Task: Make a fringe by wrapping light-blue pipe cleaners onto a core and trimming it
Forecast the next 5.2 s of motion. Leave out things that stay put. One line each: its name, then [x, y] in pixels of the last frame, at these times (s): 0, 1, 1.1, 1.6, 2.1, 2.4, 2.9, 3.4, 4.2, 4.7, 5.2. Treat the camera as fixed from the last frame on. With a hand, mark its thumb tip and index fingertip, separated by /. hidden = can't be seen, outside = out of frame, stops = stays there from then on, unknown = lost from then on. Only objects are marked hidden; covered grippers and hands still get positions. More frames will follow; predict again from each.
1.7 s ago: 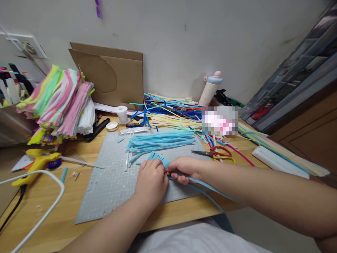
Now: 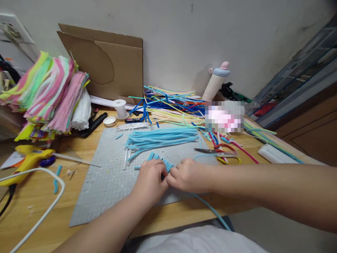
right hand: [175, 180]/[174, 183] [172, 176]/[172, 180] [172, 176]/[172, 180] [174, 178]/[174, 178] [173, 175]/[174, 176] [172, 175]/[177, 179] [172, 175]/[175, 181] stops

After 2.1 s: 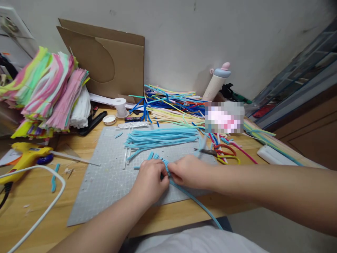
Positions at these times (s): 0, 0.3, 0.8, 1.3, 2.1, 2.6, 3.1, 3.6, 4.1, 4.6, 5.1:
left hand: [163, 176]/[164, 180] [163, 176]/[165, 179] [164, 176]/[166, 179] [165, 177]/[168, 181] [166, 176]/[168, 182] [167, 176]/[170, 180] [167, 177]/[168, 181] [167, 177]/[168, 180] [163, 178]/[169, 173] [168, 175]/[171, 166] [169, 147]/[166, 153]
right hand: [173, 175]/[174, 175] [173, 174]/[178, 178] [172, 174]/[175, 181] [173, 177]/[174, 181] [176, 179]/[176, 182] [174, 176]/[176, 178] [176, 179]/[174, 180] [175, 176]/[173, 178] [176, 166]/[174, 169] [174, 164]/[171, 164] [171, 155]/[166, 158]

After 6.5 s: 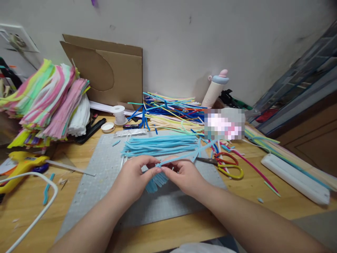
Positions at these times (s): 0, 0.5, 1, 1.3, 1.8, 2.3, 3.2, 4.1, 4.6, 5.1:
light-blue pipe cleaner fringe: [157, 179] [157, 178] [150, 170] [153, 177] [154, 178] [150, 175] [146, 178] [149, 177] [155, 173] [143, 175]
left hand: [161, 167]/[159, 165] [160, 165]/[158, 167] [151, 156]/[148, 157] [155, 160]/[151, 162] [156, 161]/[153, 162] [154, 158]/[150, 160] [154, 162]/[150, 165] [155, 161]/[151, 164] [157, 165]/[157, 167] [152, 158]/[147, 162]
right hand: [161, 168]/[157, 170] [165, 168]/[165, 173] [176, 166]/[175, 169] [170, 175]/[167, 174] [172, 176]/[172, 182] [166, 173]/[168, 175] [159, 172]/[160, 173] [163, 172]/[167, 176] [162, 173]/[165, 176] [165, 171]/[160, 167]

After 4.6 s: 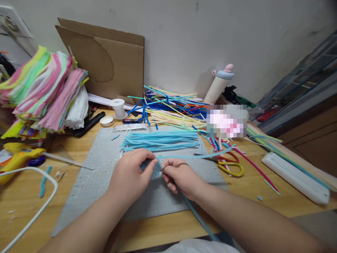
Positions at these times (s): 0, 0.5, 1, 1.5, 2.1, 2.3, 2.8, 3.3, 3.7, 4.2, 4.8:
light-blue pipe cleaner fringe: [155, 168] [143, 170] [145, 170] [144, 171] [104, 238] outside outside outside outside stops
left hand: [157, 160]/[157, 162] [152, 153]/[147, 156] [152, 154]/[148, 156] [153, 155]/[149, 157] [117, 203]/[111, 208] [77, 231]/[74, 235] [53, 250]/[51, 246] [59, 244]/[61, 239] [59, 245]/[64, 238] [60, 244]/[63, 240] [58, 243]/[60, 240]
right hand: [161, 169]/[165, 171] [165, 167]/[160, 163] [166, 166]/[163, 160] [167, 167]/[165, 168] [135, 216]/[131, 210] [104, 239]/[98, 238] [88, 238]/[88, 240] [93, 232]/[92, 236] [101, 235]/[92, 240] outside/[89, 239] [111, 235]/[90, 226]

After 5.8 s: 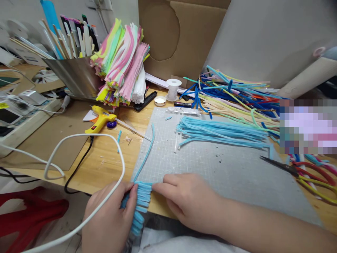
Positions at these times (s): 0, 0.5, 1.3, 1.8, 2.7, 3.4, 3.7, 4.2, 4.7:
right hand: [167, 197]/[155, 194] [167, 200]/[157, 198] [164, 198]/[154, 195] [166, 196]/[160, 198] [176, 211]/[163, 199] [174, 200]/[164, 198] [173, 200]/[166, 200] [166, 201]/[163, 200] [161, 189]/[161, 190]

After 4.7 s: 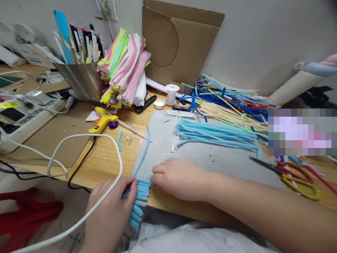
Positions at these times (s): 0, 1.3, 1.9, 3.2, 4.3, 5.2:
light-blue pipe cleaner fringe: [141, 199] [140, 199] [140, 199] [248, 146] [253, 176] [248, 177]
left hand: [136, 183]/[134, 183] [136, 183]/[134, 184] [135, 184]/[134, 185] [253, 139]/[254, 140] [257, 159]/[254, 164] [255, 158]/[248, 160]
right hand: [159, 184]/[159, 185] [158, 183]/[160, 185] [153, 187]/[158, 185] [279, 138]/[264, 142] [269, 162]/[262, 157] [263, 150]/[250, 149]

